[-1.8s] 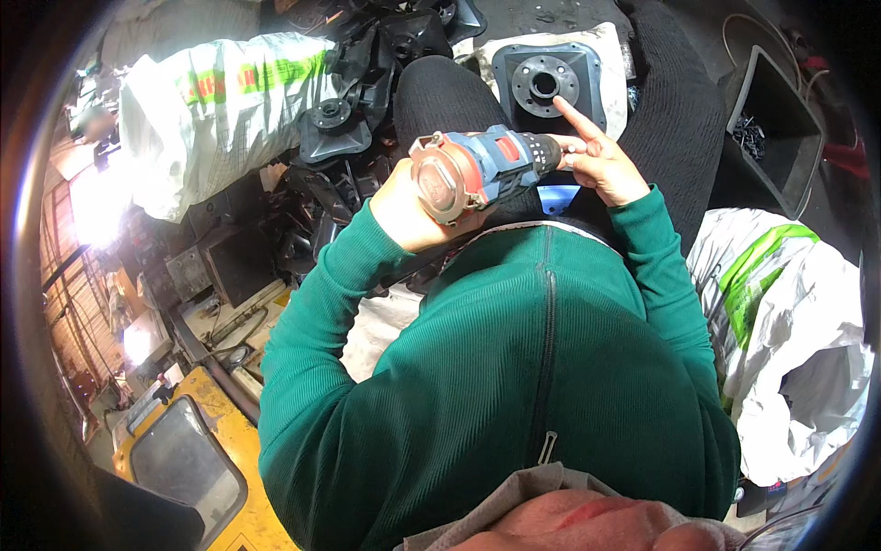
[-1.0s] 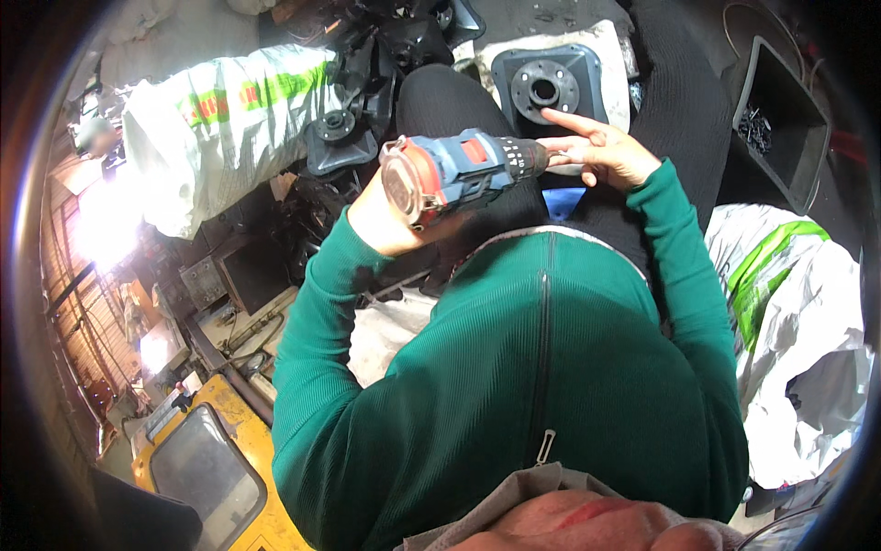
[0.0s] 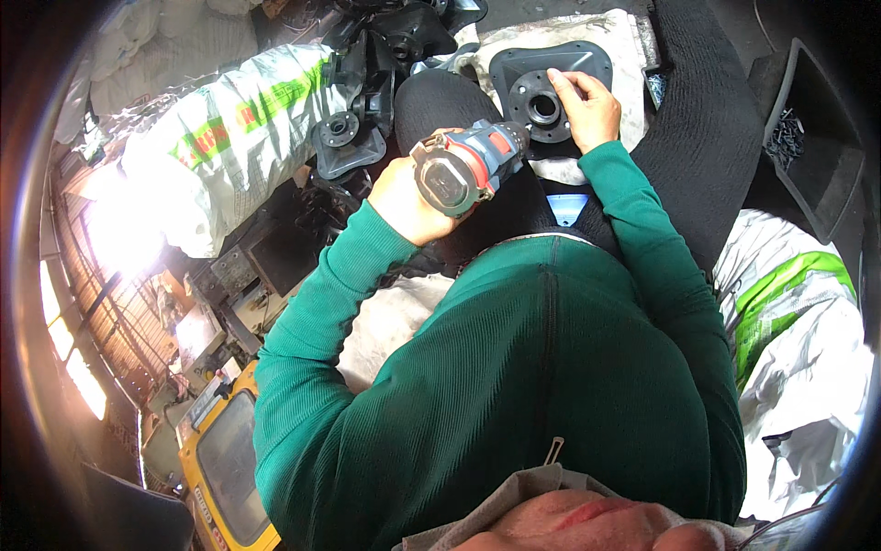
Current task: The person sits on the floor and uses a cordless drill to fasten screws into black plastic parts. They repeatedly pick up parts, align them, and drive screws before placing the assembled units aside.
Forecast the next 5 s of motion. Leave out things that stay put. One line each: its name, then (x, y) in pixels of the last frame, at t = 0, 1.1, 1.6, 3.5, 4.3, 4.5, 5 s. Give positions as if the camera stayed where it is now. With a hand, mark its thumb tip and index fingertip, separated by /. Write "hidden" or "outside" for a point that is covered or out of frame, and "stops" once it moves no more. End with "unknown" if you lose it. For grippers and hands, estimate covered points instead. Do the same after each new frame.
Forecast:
blue and red cordless drill: (468, 164) (502, 224) stops
black plastic horn with flange: (548, 98) (575, 98) (346, 191) hidden hidden hidden hidden
black plastic horn: hidden hidden hidden (151, 189) (577, 99) stops
left hand: (465, 206)/(464, 150) (480, 272)/(486, 225) (339, 212)/(339, 204) (196, 162)/(191, 168) (551, 86)/(539, 72) (563, 106)/(541, 74) (569, 99)/(553, 62)
right hand: (551, 77)/(560, 79) (614, 58)/(607, 52) (576, 95)/(561, 57) unknown

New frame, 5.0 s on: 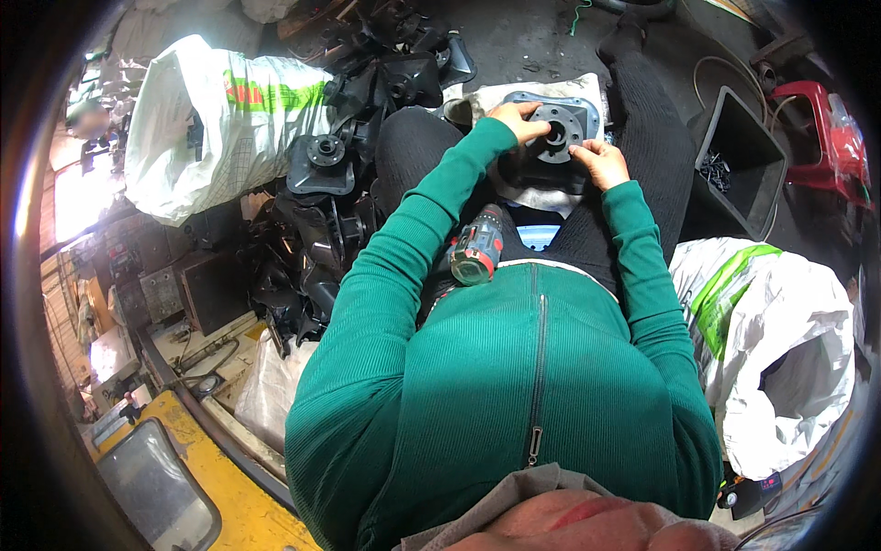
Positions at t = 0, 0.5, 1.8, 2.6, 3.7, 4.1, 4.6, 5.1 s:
blue and red cordless drill: (475, 249) (475, 249) (468, 193) (455, 207) (471, 125) (498, 110) (458, 104) (445, 90)
left hand: (550, 132)/(536, 109) (537, 144)/(511, 133) (481, 234)/(489, 173) (466, 254)/(479, 198) (487, 147)/(485, 118) (503, 119)/(503, 96) (478, 124)/(484, 90) (479, 118)/(475, 90)
right hand: (570, 149)/(574, 147) (569, 124)/(570, 118) (591, 159)/(559, 151) (566, 203)/(553, 201) (564, 133)/(570, 135) (563, 129)/(568, 131) (563, 121)/(562, 124) (557, 114)/(556, 121)

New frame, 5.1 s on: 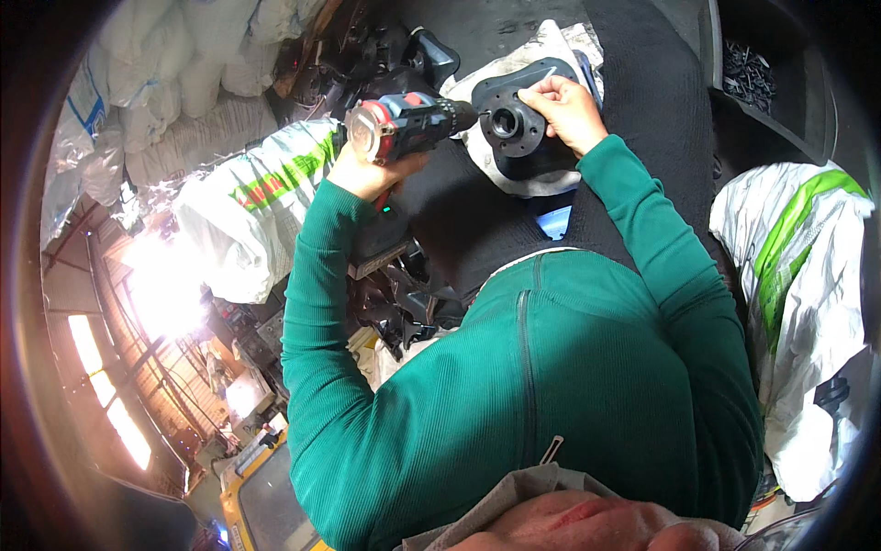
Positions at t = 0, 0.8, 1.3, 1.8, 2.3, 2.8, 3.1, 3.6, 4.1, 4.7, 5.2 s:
blue and red cordless drill: (402, 127) (435, 137) (433, 127) (460, 234) (459, 244) (452, 248) (455, 248) (440, 240) (435, 237) (440, 243) (425, 214)
left hand: (424, 160)/(413, 129) (444, 170)/(436, 141) (449, 167)/(438, 133) (480, 269)/(471, 229) (473, 283)/(469, 229) (468, 287)/(465, 240) (467, 285)/(467, 240) (452, 281)/(445, 243) (449, 278)/(440, 239) (453, 276)/(449, 241) (444, 248)/(433, 210)
right hand: (519, 95)/(527, 98) (534, 108)/(547, 110) (532, 100)/(543, 97) (581, 163)/(562, 115) (568, 216)/(532, 142) (563, 226)/(524, 157) (563, 209)/(529, 146) (562, 183)/(549, 178) (556, 177)/(547, 173) (554, 175)/(545, 170) (559, 104)/(563, 95)

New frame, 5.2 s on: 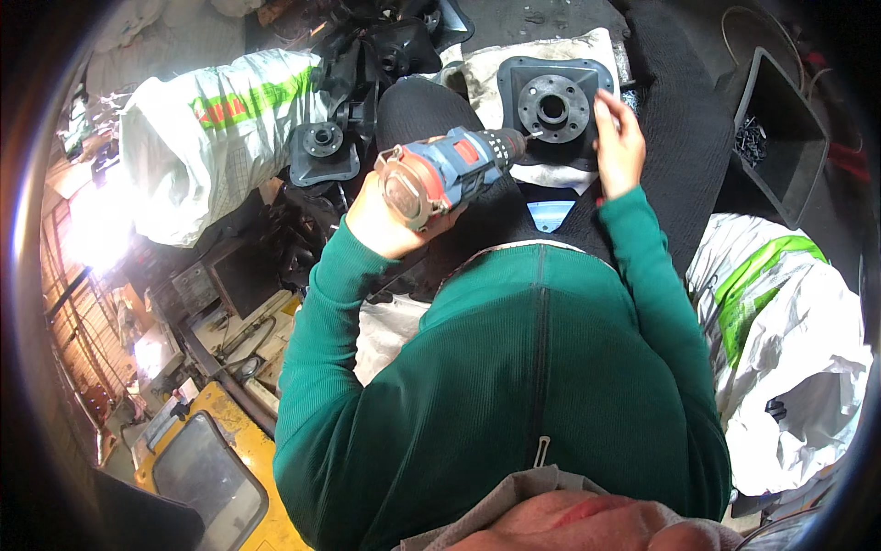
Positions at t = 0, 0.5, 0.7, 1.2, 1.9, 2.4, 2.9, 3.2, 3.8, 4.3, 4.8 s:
blue and red cordless drill: (440, 171) (465, 162) (478, 158) (478, 173) (453, 158) (449, 158) (452, 154) (451, 157) (438, 160) (475, 247) (483, 240)
left hand: (451, 215)/(453, 169) (471, 190)/(470, 146) (474, 178)/(480, 133) (478, 181)/(490, 130) (459, 193)/(458, 153) (458, 191)/(457, 150) (457, 190)/(459, 149) (454, 191)/(454, 150) (448, 192)/(455, 154) (444, 252)/(471, 198) (541, 132)/(532, 121)
right hand: (596, 106)/(596, 99) (559, 81)/(564, 91) (557, 81)/(562, 93) (555, 82)/(560, 96) (575, 94)/(576, 97) (579, 88)/(565, 91) (571, 91)/(558, 91) (569, 91)/(558, 91) (568, 88)/(559, 93) stops

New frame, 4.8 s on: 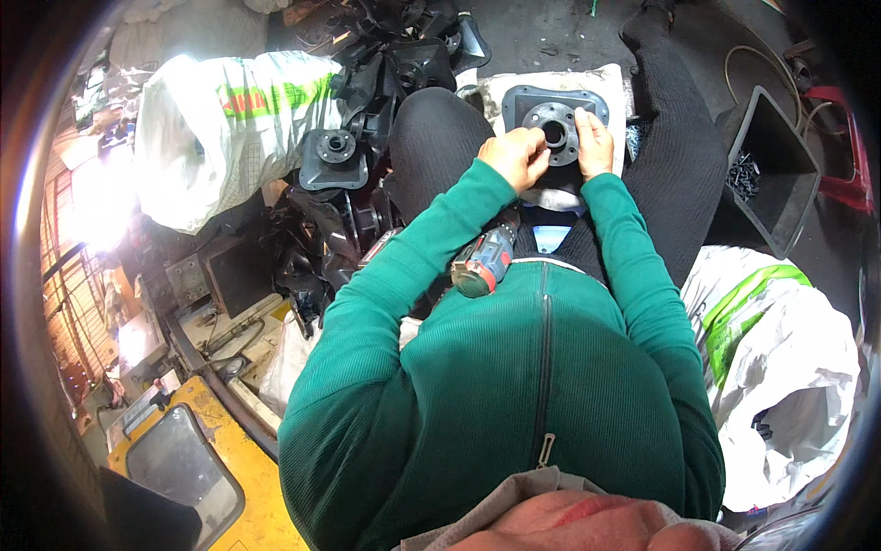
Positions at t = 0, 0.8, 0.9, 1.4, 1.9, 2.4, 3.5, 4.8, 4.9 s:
blue and red cordless drill: (483, 259) (483, 259) (483, 259) (483, 259) (476, 255) (473, 247) (476, 249) (472, 209) (470, 201)
left hand: (547, 158)/(539, 147) (573, 173)/(561, 97) (569, 170)/(566, 103) (568, 171)/(571, 105) (449, 281)/(464, 230) (474, 280)/(486, 203) (470, 268)/(480, 211) (475, 203)/(487, 177) (480, 206)/(485, 176)
right hand: (577, 113)/(567, 116) (586, 133)/(590, 119) (583, 133)/(588, 114) (584, 134)/(587, 111) (611, 173)/(608, 142) (589, 172)/(591, 143) (589, 166)/(577, 150) (564, 133)/(560, 131) (562, 130)/(559, 129)

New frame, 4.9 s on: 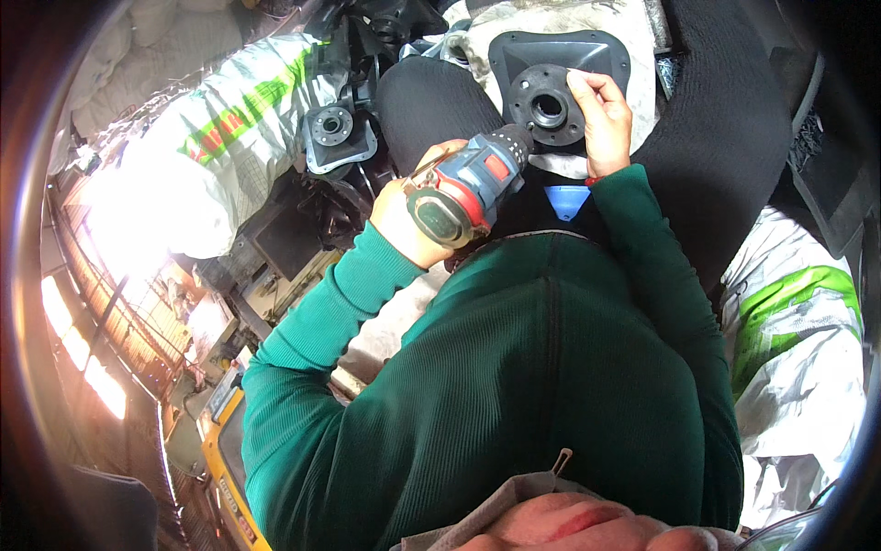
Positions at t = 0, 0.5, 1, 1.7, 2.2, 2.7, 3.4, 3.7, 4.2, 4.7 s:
blue and red cordless drill: (467, 186) (471, 213) (478, 248) (453, 187) (490, 160) (510, 194) (423, 177) (426, 198) (426, 195) (422, 202)
left hand: (469, 206)/(473, 165) (492, 262)/(496, 231) (480, 302)/(480, 246) (471, 251)/(464, 200) (491, 211)/(492, 168) (504, 203)/(511, 162) (451, 213)/(442, 179) (457, 227)/(448, 199) (460, 226)/(445, 194) (456, 231)/(443, 202)
right hand: (572, 82)/(569, 78) (635, 151)/(658, 79) (611, 221)/(630, 141) (596, 59)/(596, 26) (555, 70)/(558, 65) (553, 78)/(556, 78) (727, 109)/(729, 91) (706, 76)/(707, 67) (694, 59)/(694, 56) (698, 45)/(693, 37)

